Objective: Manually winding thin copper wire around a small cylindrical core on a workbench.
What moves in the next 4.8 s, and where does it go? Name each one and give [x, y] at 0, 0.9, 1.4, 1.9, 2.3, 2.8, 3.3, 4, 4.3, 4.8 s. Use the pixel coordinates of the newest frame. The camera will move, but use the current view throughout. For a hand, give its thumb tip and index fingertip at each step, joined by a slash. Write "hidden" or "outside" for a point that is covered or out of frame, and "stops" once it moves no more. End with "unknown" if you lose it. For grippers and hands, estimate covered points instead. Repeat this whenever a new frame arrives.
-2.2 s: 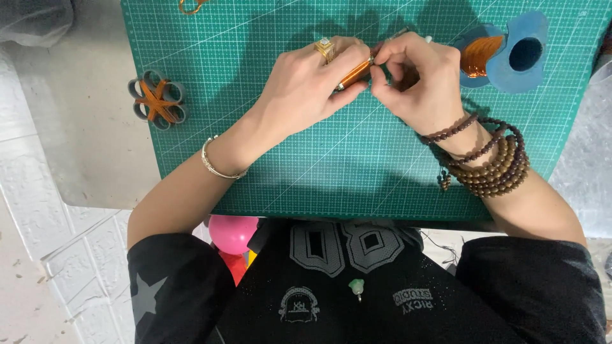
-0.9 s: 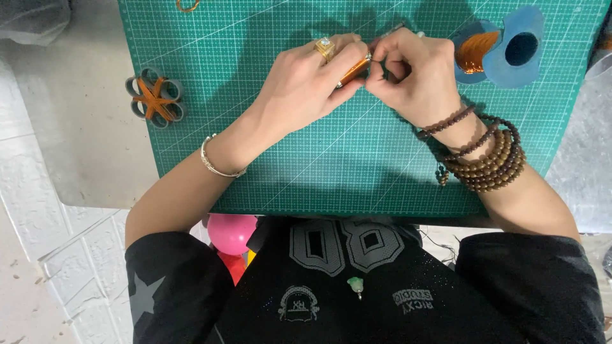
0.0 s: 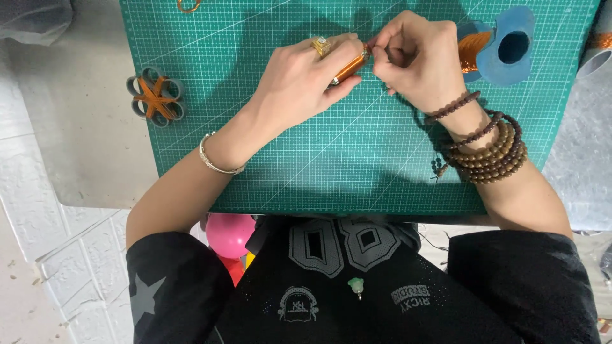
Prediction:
copper-wound cylindrical core with metal shaft: [351, 64] [352, 66] [353, 66] [353, 65] [354, 66] [353, 65] [352, 67] [351, 59] [365, 60] [366, 67]
right hand: [371, 50]/[378, 52] [372, 60]/[375, 62] [379, 60]/[381, 61] [368, 59]/[374, 57] [368, 59]/[375, 59] [370, 53]/[377, 42] [373, 47]/[365, 46] [387, 55]/outside [372, 83]/[345, 56] [372, 77]/[355, 60]

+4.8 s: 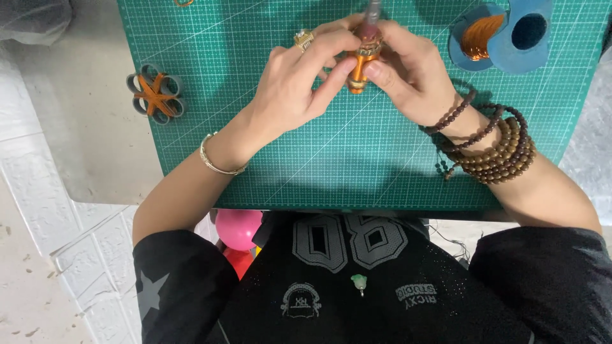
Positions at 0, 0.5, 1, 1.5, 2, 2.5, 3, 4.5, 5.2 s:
left hand: [349, 56]/[357, 42] [348, 59]/[344, 56] [350, 62]/[348, 54] [349, 54]/[352, 47] [352, 53]/[345, 43] [345, 59]/[351, 45] [345, 73]/[350, 54] [331, 53]/[331, 37] [342, 54]/[344, 49]
right hand: [371, 68]/[354, 50] [366, 71]/[355, 47] [362, 71]/[353, 55] [360, 62]/[359, 52] [347, 71]/[359, 51] [344, 75]/[357, 52] [347, 81]/[357, 50] [365, 78]/[356, 57] [389, 44]/[373, 50]

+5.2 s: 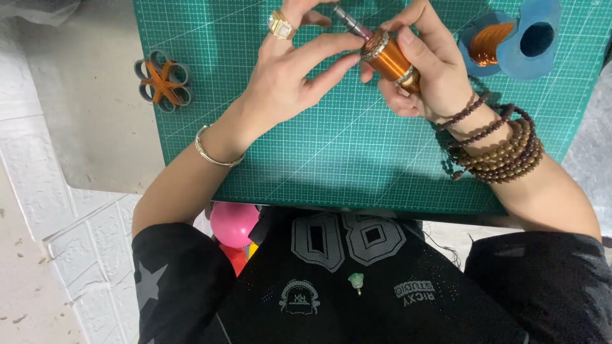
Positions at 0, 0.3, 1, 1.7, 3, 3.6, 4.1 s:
left hand: [356, 50]/[360, 44] [358, 54]/[360, 52] [353, 53]/[361, 50] [362, 60]/[357, 54] [357, 59]/[354, 64] [348, 55]/[339, 61] [322, 33]/[316, 41]
right hand: [406, 41]/[389, 46] [403, 50]/[386, 48] [374, 81]/[384, 45] [370, 87]/[384, 57] [363, 86]/[386, 64] [366, 82]/[391, 59] [369, 82]/[385, 54]

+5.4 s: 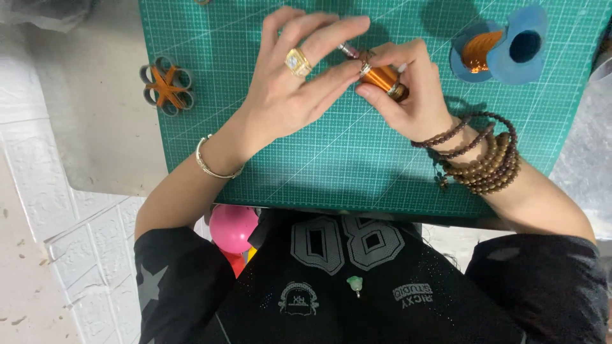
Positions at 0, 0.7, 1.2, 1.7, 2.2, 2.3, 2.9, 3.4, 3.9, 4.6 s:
copper-wound cylindrical core with metal shaft: [378, 76] [372, 78] [370, 93] [373, 91] [375, 93] [375, 98] [372, 97] [374, 91] [378, 89] [379, 86]
left hand: [361, 65]/[365, 61] [354, 61]/[345, 68] [358, 96]/[364, 72] [347, 91]/[340, 90] [341, 92]/[338, 93] [341, 92]/[337, 95] [342, 92]/[336, 92] [337, 85]/[335, 86] [341, 78]/[337, 81] [348, 84]/[347, 44]
right hand: [362, 89]/[377, 65] [361, 91]/[378, 68] [354, 107]/[365, 84] [362, 107]/[369, 78] [375, 99]/[375, 79] [379, 98]/[373, 82] [376, 86]/[371, 81] [378, 84]/[373, 79] [382, 72]/[380, 72] [385, 71]/[381, 71]

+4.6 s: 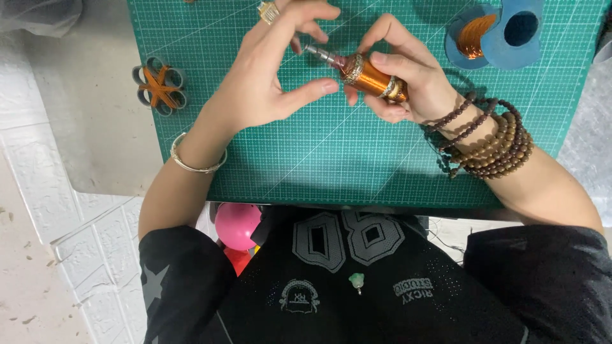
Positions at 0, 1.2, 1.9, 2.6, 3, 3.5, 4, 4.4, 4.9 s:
copper-wound cylindrical core with metal shaft: [368, 76] [368, 84] [372, 34] [364, 70] [367, 69] [366, 67] [363, 72] [359, 77] [354, 83]
left hand: [335, 76]/[332, 34] [348, 98]/[363, 68] [354, 68]/[351, 44] [352, 77]/[325, 46] [350, 70]/[321, 33] [342, 63]/[340, 29] [344, 86]/[345, 53] [339, 84]/[342, 64] [340, 95]/[336, 82]
right hand: [373, 60]/[370, 61] [378, 48]/[364, 55] [378, 57]/[373, 7] [379, 64]/[347, 43] [386, 52]/[343, 36] [356, 85]/[346, 34] [345, 92]/[340, 53] [345, 91]/[346, 56] [344, 97]/[346, 71]

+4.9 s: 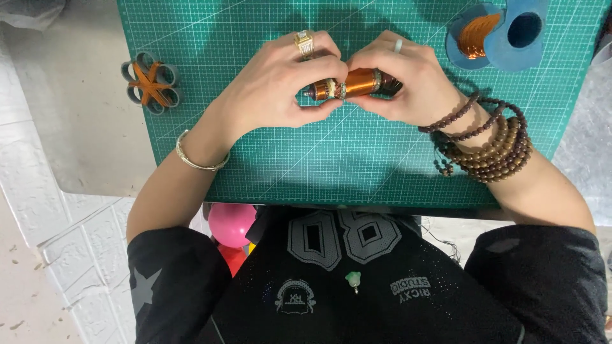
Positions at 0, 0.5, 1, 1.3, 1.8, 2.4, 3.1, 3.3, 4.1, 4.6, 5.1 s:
left hand: [343, 96]/[339, 82] [344, 101]/[340, 86] [343, 102]/[339, 87] [345, 103]/[341, 88] [345, 104]/[344, 90] [342, 92]/[336, 82] [346, 91]/[340, 73] [345, 94]/[339, 73] [342, 89]/[331, 87] [345, 80]/[340, 83] [339, 73]/[336, 73]
right hand: [346, 98]/[349, 71] [348, 104]/[348, 75] [348, 104]/[347, 77] [348, 104]/[349, 78] [349, 105]/[348, 80] [356, 95]/[352, 55] [367, 93]/[368, 49] [367, 95]/[364, 60] [368, 92]/[363, 58] [368, 94]/[363, 60] [365, 98]/[366, 68]

